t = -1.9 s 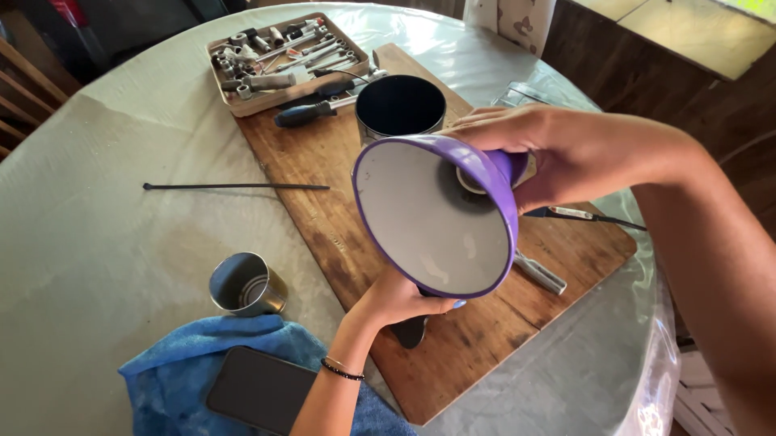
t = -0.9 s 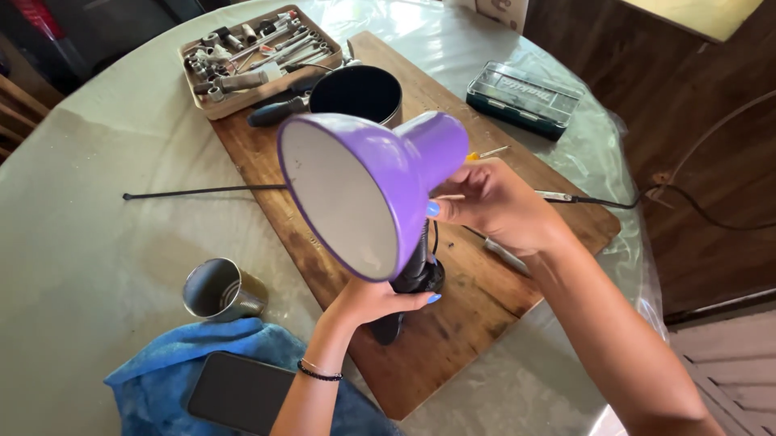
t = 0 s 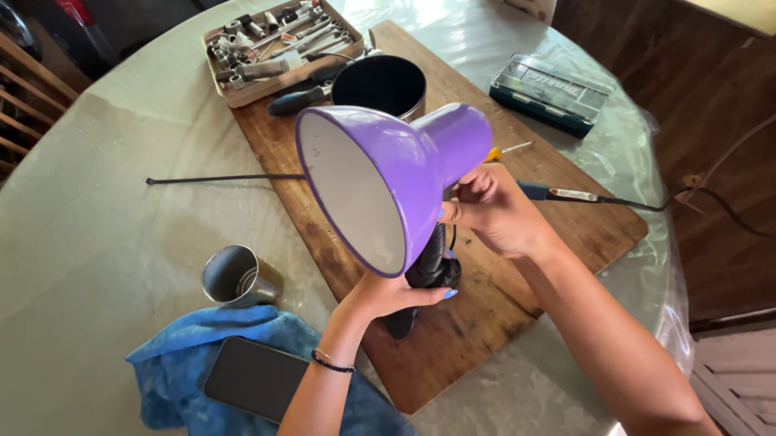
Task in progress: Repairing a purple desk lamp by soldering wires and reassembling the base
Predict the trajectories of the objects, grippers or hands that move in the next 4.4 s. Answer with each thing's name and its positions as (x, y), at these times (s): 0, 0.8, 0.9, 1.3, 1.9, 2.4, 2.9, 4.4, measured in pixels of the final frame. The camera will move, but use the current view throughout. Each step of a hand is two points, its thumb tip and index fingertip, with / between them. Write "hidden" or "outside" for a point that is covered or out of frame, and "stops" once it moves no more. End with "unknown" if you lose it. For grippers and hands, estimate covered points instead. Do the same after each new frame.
purple desk lamp: (416, 203) (418, 202) (415, 203) (405, 206) (400, 210) (406, 210) (402, 200) (408, 200)
right hand: (420, 214)/(417, 192) (444, 199)/(416, 153) (446, 188)/(417, 145) (425, 205)/(417, 126) (429, 230)/(406, 127) (439, 253)/(410, 213) (428, 246)/(403, 220) (492, 226)/(486, 221)

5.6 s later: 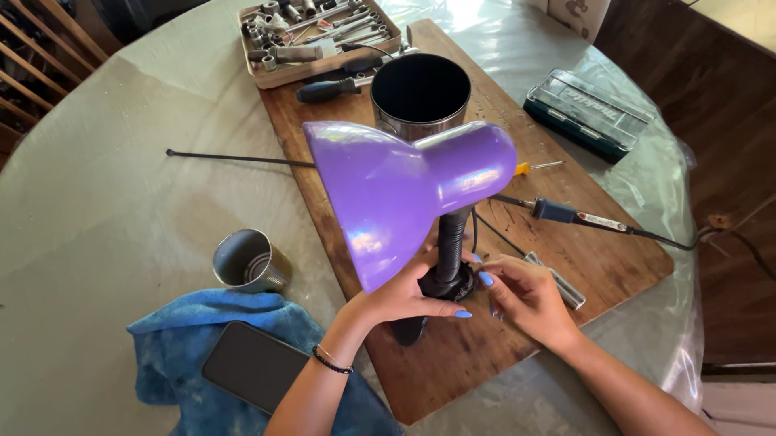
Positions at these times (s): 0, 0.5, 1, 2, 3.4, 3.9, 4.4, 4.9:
purple desk lamp: (424, 206) (425, 205) (430, 200) (429, 202) (425, 191) (418, 179) (422, 161) (432, 175)
left hand: (468, 316)/(476, 258) (466, 318)/(476, 261) (468, 314)/(476, 256) (467, 287)/(471, 258) (421, 369)/(414, 261) (422, 359)/(399, 268) (415, 351)/(400, 269) (413, 352)/(409, 266)
right hand: (483, 276)/(477, 287) (487, 274)/(475, 286) (463, 314)/(463, 286) (473, 284)/(472, 289) (450, 322)/(459, 267) (452, 315)/(461, 255) (454, 307)/(454, 260) (458, 306)/(462, 265)

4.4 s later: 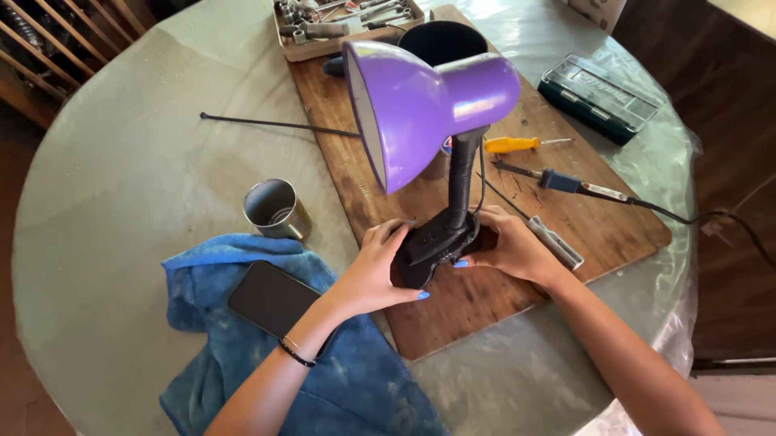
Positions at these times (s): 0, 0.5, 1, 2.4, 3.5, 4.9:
purple desk lamp: (439, 127) (447, 141) (450, 147) (454, 156) (459, 165) (432, 164)
left hand: (422, 301)/(412, 226) (420, 302)/(421, 223) (424, 302)/(424, 225) (423, 306)/(420, 229) (433, 314)/(427, 226) (472, 264)/(475, 212)
right hand: (461, 267)/(463, 226) (464, 268)/(470, 232) (461, 269)/(461, 220) (489, 239)/(481, 232) (461, 269)/(472, 226) (490, 237)/(483, 228)

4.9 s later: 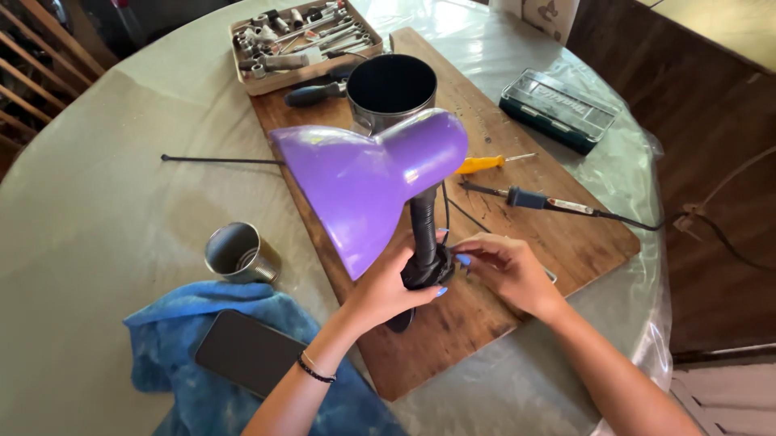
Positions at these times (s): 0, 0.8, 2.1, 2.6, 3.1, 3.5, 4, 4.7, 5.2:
purple desk lamp: (394, 194) (399, 187) (415, 191) (418, 180) stops
left hand: (443, 293)/(441, 240) (410, 337)/(403, 257) (410, 334)/(404, 252) (412, 329)/(402, 257) (412, 329)/(403, 256) (411, 329)/(403, 255) (412, 331)/(404, 254) (415, 326)/(400, 248) (411, 330)/(398, 250)
right hand: (459, 263)/(452, 253) (443, 289)/(443, 246) (437, 297)/(436, 250) (436, 296)/(435, 249) (428, 308)/(430, 254) (425, 309)/(445, 274) (424, 300)/(449, 293) (417, 302)/(441, 284) (424, 295)/(440, 286)

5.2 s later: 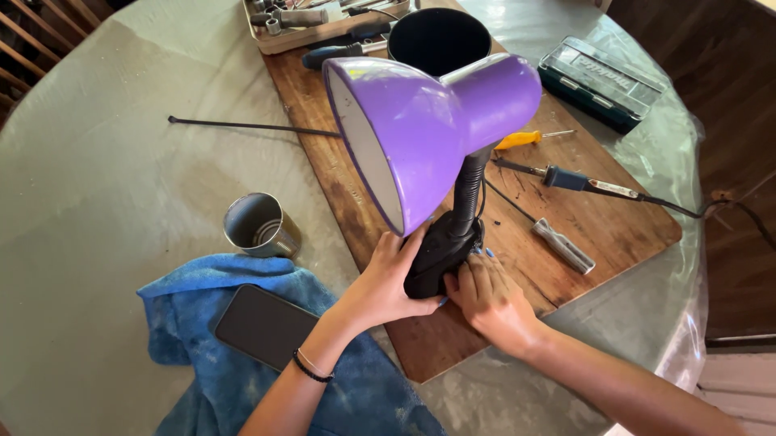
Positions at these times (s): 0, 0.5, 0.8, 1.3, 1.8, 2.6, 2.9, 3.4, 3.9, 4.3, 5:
left hand: (433, 311)/(423, 227) (437, 307)/(423, 226) (440, 304)/(429, 220) (440, 309)/(430, 224) (436, 282)/(430, 230) (450, 301)/(424, 232) (452, 294)/(422, 231) (449, 296)/(419, 234) (449, 296)/(421, 232) (453, 313)/(422, 226) (426, 304)/(402, 202)
right hand: (449, 275)/(467, 266) (452, 276)/(463, 268) (475, 268)/(470, 262) (463, 267)/(471, 227) (458, 273)/(473, 228) (462, 275)/(475, 226) (463, 272)/(470, 225) (575, 243)/(586, 231) (586, 249)/(585, 255) stops

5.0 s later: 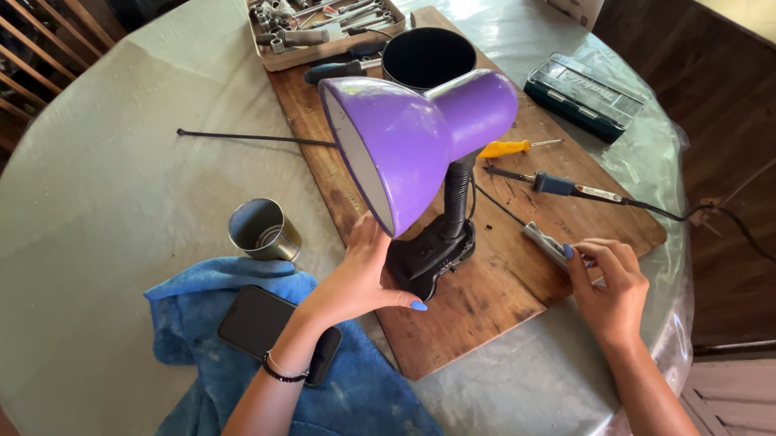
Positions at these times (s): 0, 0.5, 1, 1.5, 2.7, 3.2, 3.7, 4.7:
blue-handled soldering iron: (554, 185) (554, 185) (554, 185) (554, 185) (558, 191) (577, 191) (657, 220) (566, 329)
long black zip tie: (262, 137) (262, 137) (262, 137) (262, 137) (267, 136) (272, 152) (132, 178) (343, 350)
left hand: (424, 304)/(400, 206) (428, 305)/(409, 215) (447, 331)/(431, 258) (432, 305)/(407, 244) (296, 168)/(300, 146) (280, 151)/(280, 155) (193, 142)/(204, 139) (384, 323)/(403, 290)
right hand: (575, 248)/(573, 253) (577, 254)/(602, 234) (506, 319)/(512, 269) (513, 305)/(519, 253) (579, 190)/(573, 196) (607, 184)/(598, 194) (701, 229)/(682, 212) (586, 346)/(579, 322)

